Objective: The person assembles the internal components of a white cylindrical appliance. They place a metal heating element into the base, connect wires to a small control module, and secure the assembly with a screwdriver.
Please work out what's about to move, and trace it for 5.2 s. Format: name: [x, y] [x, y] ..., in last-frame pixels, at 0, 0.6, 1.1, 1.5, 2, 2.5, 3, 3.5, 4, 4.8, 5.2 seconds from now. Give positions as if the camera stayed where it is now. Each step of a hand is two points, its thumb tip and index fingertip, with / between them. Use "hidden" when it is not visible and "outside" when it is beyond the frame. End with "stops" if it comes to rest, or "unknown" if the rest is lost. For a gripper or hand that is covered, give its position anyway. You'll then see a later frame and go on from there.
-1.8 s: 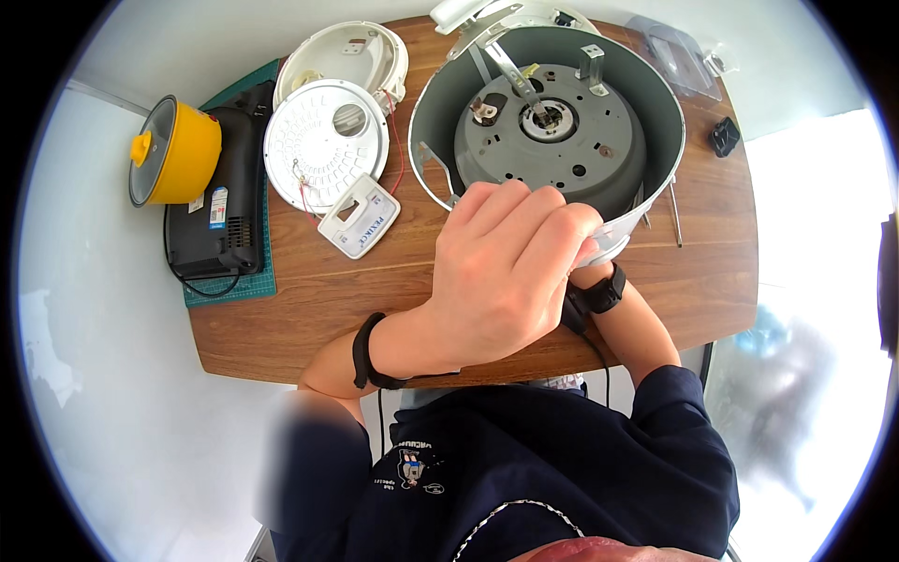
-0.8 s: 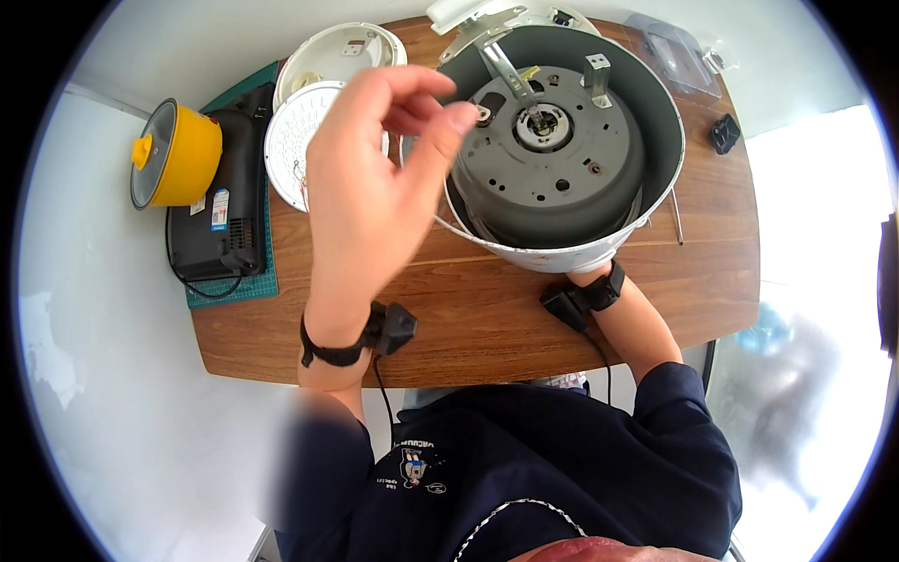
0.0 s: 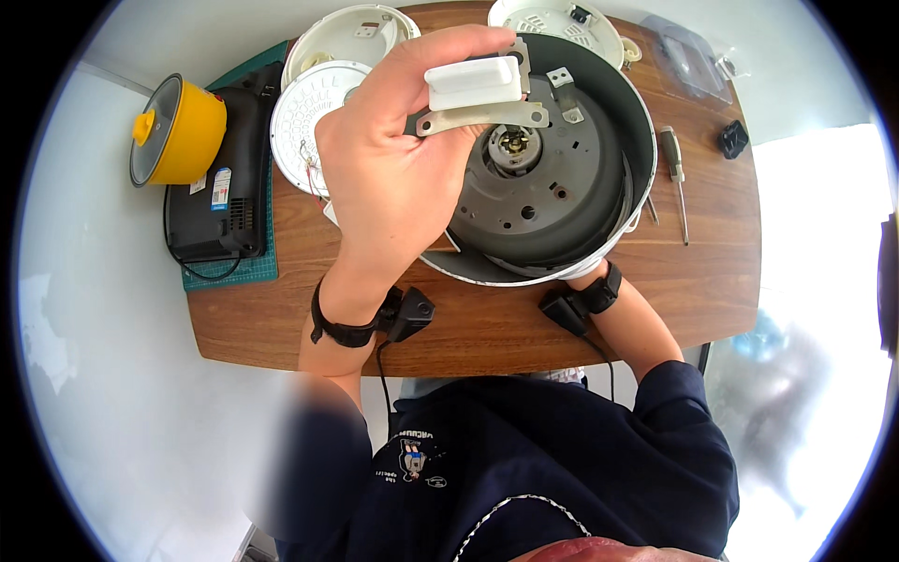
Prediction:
white cylindrical rice cooker body: [523, 162] [515, 164] [521, 184] [509, 179] [495, 181] [487, 169] [504, 158] [545, 160] [541, 160] [536, 161] [543, 161]
metal switch lever with white button: [486, 101] [493, 112] [527, 153] [493, 149] [477, 115] [462, 117] [450, 118] [472, 140] stops
left hand: [483, 97]/[498, 41] [467, 104]/[497, 67] [510, 132]/[550, 121] [493, 138]/[511, 117] [471, 100]/[475, 82] [358, 103]/[350, 76] [390, 122]/[413, 102] [460, 179]/[458, 123] [460, 165]/[454, 130] [450, 167]/[448, 127] [441, 162]/[446, 124]
right hand: [516, 197]/[523, 152] [560, 232]/[553, 193] [672, 192]/[683, 151] [545, 165]/[518, 90] [506, 145]/[500, 118] [505, 144]/[498, 123] [526, 140]/[506, 124] [534, 147]/[532, 145] [553, 150]/[524, 130] [555, 150]/[532, 137] [543, 154]/[527, 142]

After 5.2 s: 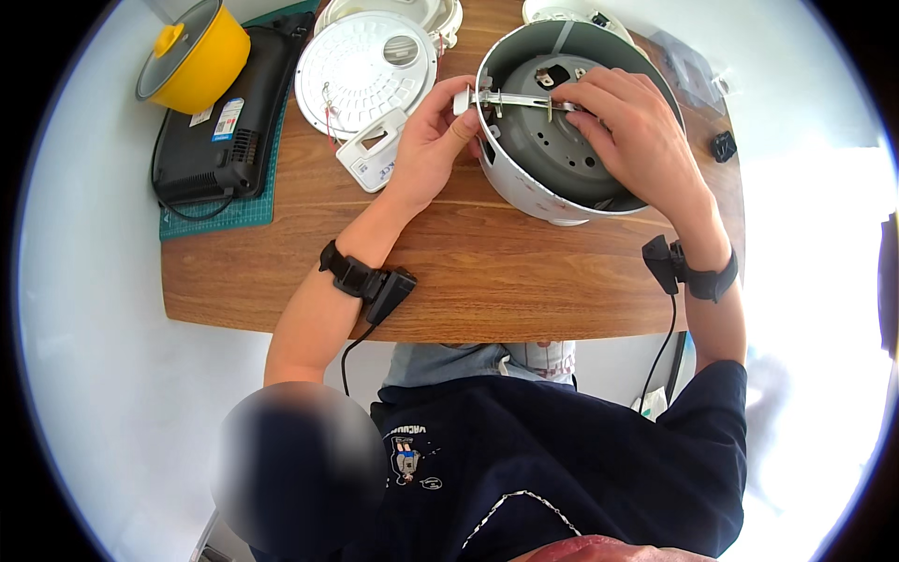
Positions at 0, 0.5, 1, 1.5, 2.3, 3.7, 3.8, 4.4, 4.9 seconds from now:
metal switch lever with white button: [511, 100] [512, 99] [515, 103] [503, 110] [509, 105] [548, 82] [538, 82] [538, 77] [544, 97]
left hand: [475, 112]/[480, 82] [473, 109]/[483, 82] [466, 110]/[474, 86] [451, 117]/[460, 92] [461, 113]/[468, 87] [446, 111]/[477, 120] [450, 107]/[483, 109] [445, 111]/[498, 91] unknown
right hand: [580, 111]/[567, 96] [581, 105]/[565, 86] [661, 55]/[652, 32] [658, 51]/[640, 47] [593, 75]/[591, 72] [617, 67]/[614, 65] [617, 64]/[614, 62] [626, 67]/[625, 65] [615, 78]/[617, 73]

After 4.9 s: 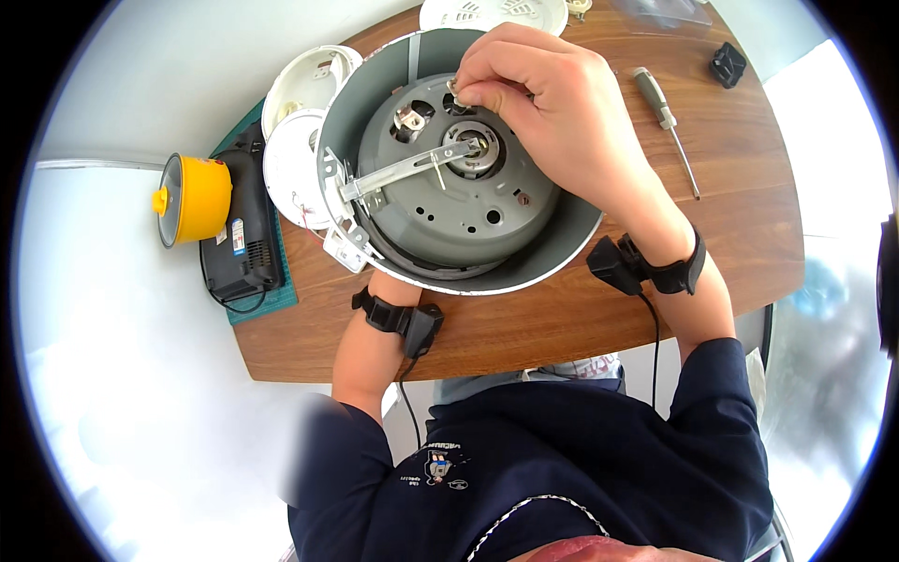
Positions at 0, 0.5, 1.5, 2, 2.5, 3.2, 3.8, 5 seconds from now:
white cylindrical rice cooker body: [461, 160] [449, 172] [451, 180] [464, 185] [449, 193] [450, 192] [449, 191] hidden
metal switch lever with white button: [402, 170] [401, 185] [392, 195] [415, 222] [418, 249] [417, 247] [417, 247] [388, 238]
right hand: [480, 87]/[479, 80] [470, 105]/[464, 93] [498, 60]/[482, 43] [520, 67]/[494, 48] [504, 65]/[472, 50] [509, 66]/[476, 49] [505, 67]/[471, 51] [471, 206]/[427, 192]

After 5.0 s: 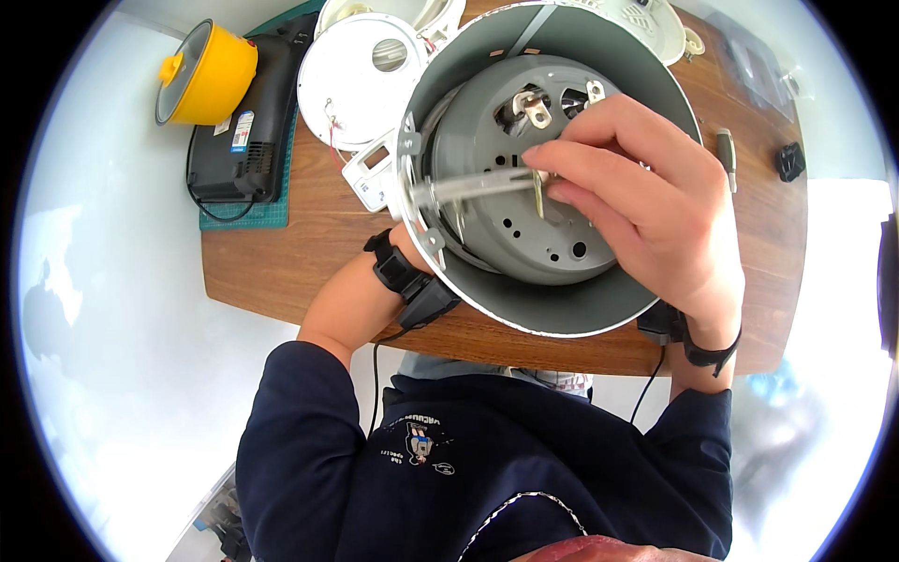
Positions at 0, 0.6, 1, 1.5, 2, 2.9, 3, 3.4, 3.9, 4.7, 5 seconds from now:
white cylindrical rice cooker body: hidden [555, 157] [565, 155] [583, 141] [598, 150] [588, 148] stops
metal switch lever with white button: [475, 185] [485, 127] [496, 108] [516, 104] [524, 122] [518, 116] stops
white control panel with wires: [374, 174] [374, 174] [374, 174] [374, 174] [374, 174] [368, 180] [374, 181] [389, 205] [376, 217] [367, 244] [363, 222]
right hand: [579, 190]/[557, 155] [580, 150]/[564, 124] [577, 138]/[568, 116] [597, 131]/[585, 110] [601, 142]/[589, 124] [588, 133]/[575, 118] stops

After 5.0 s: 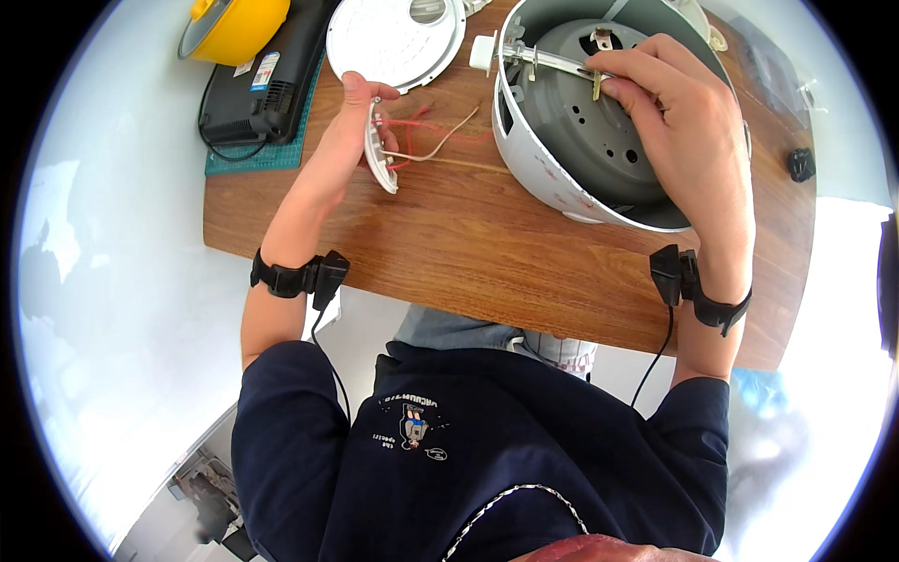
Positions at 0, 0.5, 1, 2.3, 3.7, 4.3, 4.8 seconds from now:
white control panel with wires: [382, 145] [426, 128] [431, 117] [443, 170] [424, 161] [415, 169] [405, 203]
left hand: [351, 68]/[400, 99] [410, 111]/[422, 94] [414, 112]/[416, 95] [466, 199]/[480, 153] [468, 96]/[449, 93] [448, 67]/[448, 84] [478, 107]/[461, 144]

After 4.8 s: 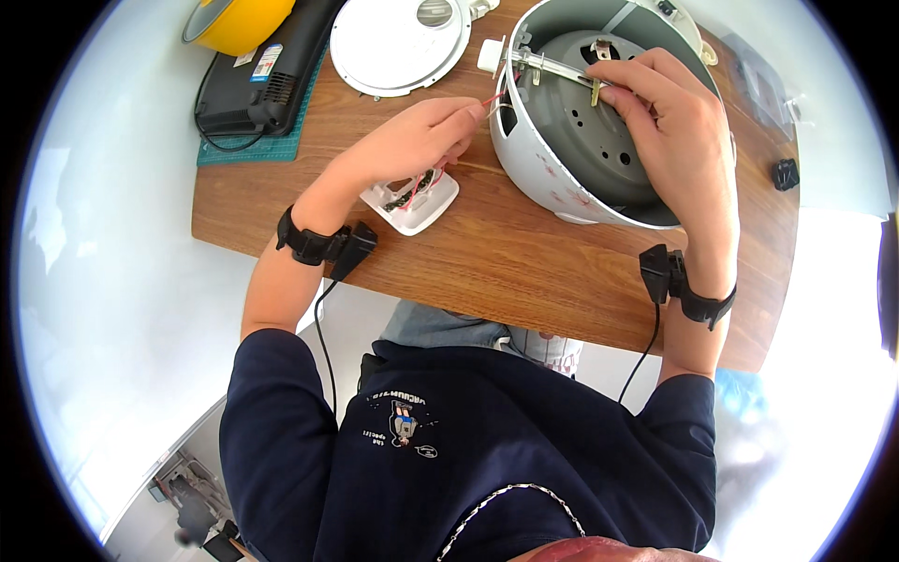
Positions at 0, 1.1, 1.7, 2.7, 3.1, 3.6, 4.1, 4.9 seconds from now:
white control panel with wires: [410, 194] [464, 150] [472, 136] [464, 131] [464, 131] [453, 135] [451, 126] [440, 109]
left hand: [478, 108]/[459, 143] [484, 99]/[498, 57] [475, 138]/[469, 43] [457, 182]/[459, 77] [458, 169]/[472, 85] [455, 171]/[451, 92] [463, 155]/[455, 89] [471, 115]/[430, 93]

